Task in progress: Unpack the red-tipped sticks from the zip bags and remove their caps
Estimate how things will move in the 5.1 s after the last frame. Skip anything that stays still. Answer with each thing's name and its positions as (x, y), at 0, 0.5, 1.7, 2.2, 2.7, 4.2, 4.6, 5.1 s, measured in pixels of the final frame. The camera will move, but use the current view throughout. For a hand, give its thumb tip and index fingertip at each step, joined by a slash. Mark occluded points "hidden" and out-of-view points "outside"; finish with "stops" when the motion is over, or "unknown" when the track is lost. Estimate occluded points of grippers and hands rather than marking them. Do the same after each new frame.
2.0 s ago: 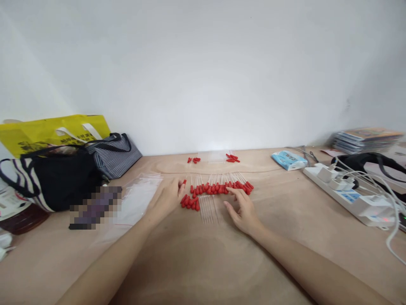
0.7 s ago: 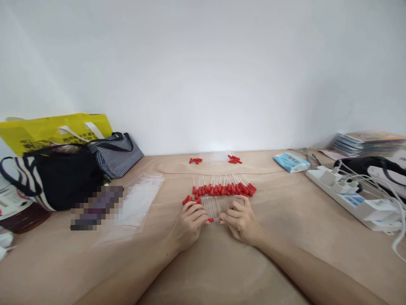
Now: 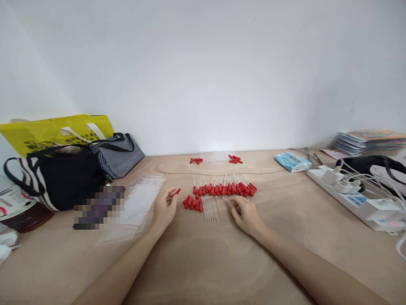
red rubber cap: (178, 191) (185, 200) hidden hidden hidden hidden hidden hidden
red rubber cap: hidden hidden (204, 184) (201, 205) (212, 217) (187, 198) (185, 195) hidden
clear glass dropper tube: hidden hidden hidden (213, 198) (220, 217) (235, 200) (228, 204) (223, 211)
left hand: (178, 194)/(178, 189) (182, 195)/(183, 197) (208, 183)/(206, 188) (198, 207)/(197, 210) (209, 219)/(208, 219) (186, 200)/(190, 201) (187, 196)/(185, 192) (191, 186)/(186, 193)
right hand: (233, 206)/(226, 204) (225, 208)/(221, 210) (227, 207)/(223, 206) (230, 205)/(227, 202) (222, 218)/(219, 215) (237, 206)/(234, 213) (232, 206)/(228, 208) (228, 204)/(228, 210)

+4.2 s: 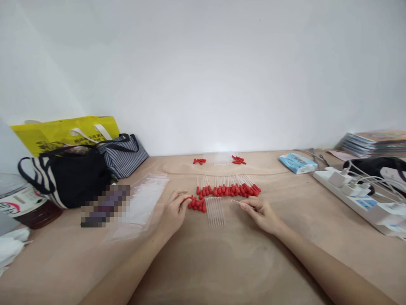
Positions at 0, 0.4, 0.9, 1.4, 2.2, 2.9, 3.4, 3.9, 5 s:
clear glass dropper tube: (239, 202) (232, 206) (227, 212) (227, 212) hidden hidden hidden hidden hidden
red rubber cap: (198, 191) (198, 191) (198, 191) (202, 199) (213, 219) (216, 223) (199, 202) (190, 191) (182, 200)
clear glass dropper tube: (197, 181) (197, 181) (197, 181) (205, 192) (223, 219) (224, 223) (240, 202) (232, 204) (228, 212)
left hand: (189, 201)/(193, 201) (190, 197)/(189, 192) (194, 187)/(190, 194) unknown
right hand: (241, 207)/(238, 214) (236, 207)/(232, 209) (232, 205)/(231, 211) (235, 204)/(234, 207) (225, 222)/(222, 218) (229, 224)/(224, 223) (244, 208)/(239, 207) (237, 207)/(231, 205) (233, 211)/(229, 207)

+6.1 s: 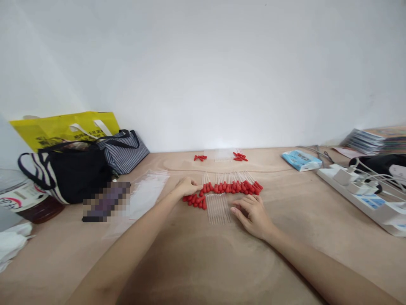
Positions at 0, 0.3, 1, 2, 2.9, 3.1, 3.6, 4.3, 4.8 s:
red rubber cap: hidden hidden (209, 209) (198, 208) (183, 195) stops
clear glass dropper tube: hidden hidden (224, 207) (231, 200) (230, 208) (231, 209) (231, 209) (231, 209) hidden
red rubber cap: hidden hidden hidden hidden hidden hidden hidden (192, 185) (218, 217)
clear glass dropper tube: hidden hidden hidden hidden hidden hidden hidden (198, 172) (225, 217)
left hand: (202, 188)/(196, 192) (202, 188)/(199, 192) (211, 212)/(210, 213) (194, 210)/(199, 206) (180, 186)/(181, 189) (180, 184)/(182, 186) unknown
right hand: (234, 209)/(231, 207) (233, 209)/(231, 207) (234, 213)/(232, 194) (241, 208)/(233, 203) (234, 205)/(227, 201) (238, 202)/(231, 200) (238, 201)/(234, 199) (237, 201)/(235, 194) (227, 218)/(224, 216)

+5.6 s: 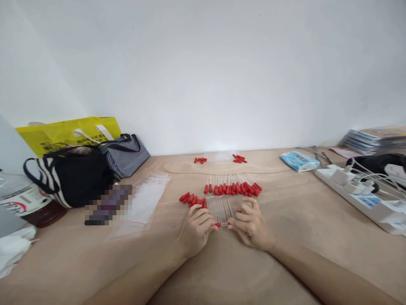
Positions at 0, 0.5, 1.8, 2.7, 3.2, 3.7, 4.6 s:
red rubber cap: (218, 225) (210, 220) hidden (184, 197) stops
clear glass dropper tube: (225, 225) (234, 206) (235, 210) hidden hidden hidden hidden
red rubber cap: (206, 189) (206, 189) (205, 190) (219, 215) (221, 217) (223, 223) (214, 217)
clear glass dropper tube: (207, 180) (207, 180) (207, 180) (228, 215) (229, 217) (230, 223) (235, 207)
left hand: (218, 225)/(217, 228) (206, 219)/(210, 218) (208, 188)/(202, 192) (215, 217)/(214, 221) (220, 218)/(223, 213) (221, 223)/(222, 223) (208, 217)/(216, 213)
right hand: (230, 225)/(229, 227) (239, 209)/(235, 210) (239, 202)/(238, 207) (231, 219)/(226, 213) (230, 218)/(226, 216) (231, 224)/(228, 223) (242, 210)/(234, 207)

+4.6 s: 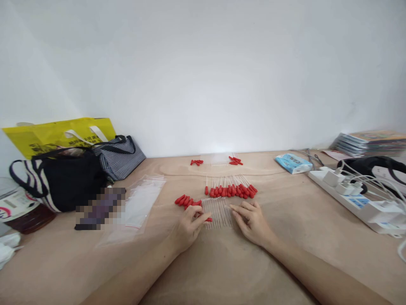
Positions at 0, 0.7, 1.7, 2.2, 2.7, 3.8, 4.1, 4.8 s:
red rubber cap: (209, 220) (190, 195) hidden hidden hidden hidden hidden hidden
red rubber cap: (206, 191) (206, 191) (209, 207) (211, 216) (217, 219) (204, 211) (170, 188) (176, 198)
clear glass dropper tube: (207, 181) (207, 181) (218, 204) (225, 216) (224, 220) (237, 205) (237, 204) (233, 213)
left hand: (204, 220)/(211, 216) (190, 198)/(189, 199) unknown
right hand: (238, 213)/(229, 209) (232, 210)/(229, 211) (236, 207)/(234, 207) (230, 218)/(226, 203) (227, 220)/(223, 217) (244, 207)/(239, 207) (244, 205)/(238, 206) (232, 213)/(231, 208)

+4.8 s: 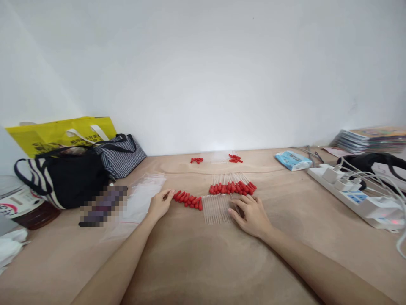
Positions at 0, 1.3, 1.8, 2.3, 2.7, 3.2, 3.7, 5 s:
red rubber cap: hidden (211, 189) (206, 200) (216, 213) (217, 219) (218, 222) (218, 223) (183, 191)
clear glass dropper tube: hidden (213, 179) (222, 194) (226, 213) (224, 220) (224, 222) (225, 223) (234, 200)
left hand: (175, 191)/(176, 192) (216, 194)/(208, 191) (206, 202)/(205, 201) (215, 217)/(217, 211) (218, 220)/(220, 219) (217, 222)/(220, 223) (216, 223)/(220, 226) (184, 192)/(182, 192)
right hand: (231, 210)/(230, 205) (238, 205)/(235, 205) (237, 206)/(234, 191) (225, 215)/(222, 213) (226, 220)/(223, 220) (228, 222)/(225, 222) (229, 223)/(226, 223) (240, 205)/(233, 203)

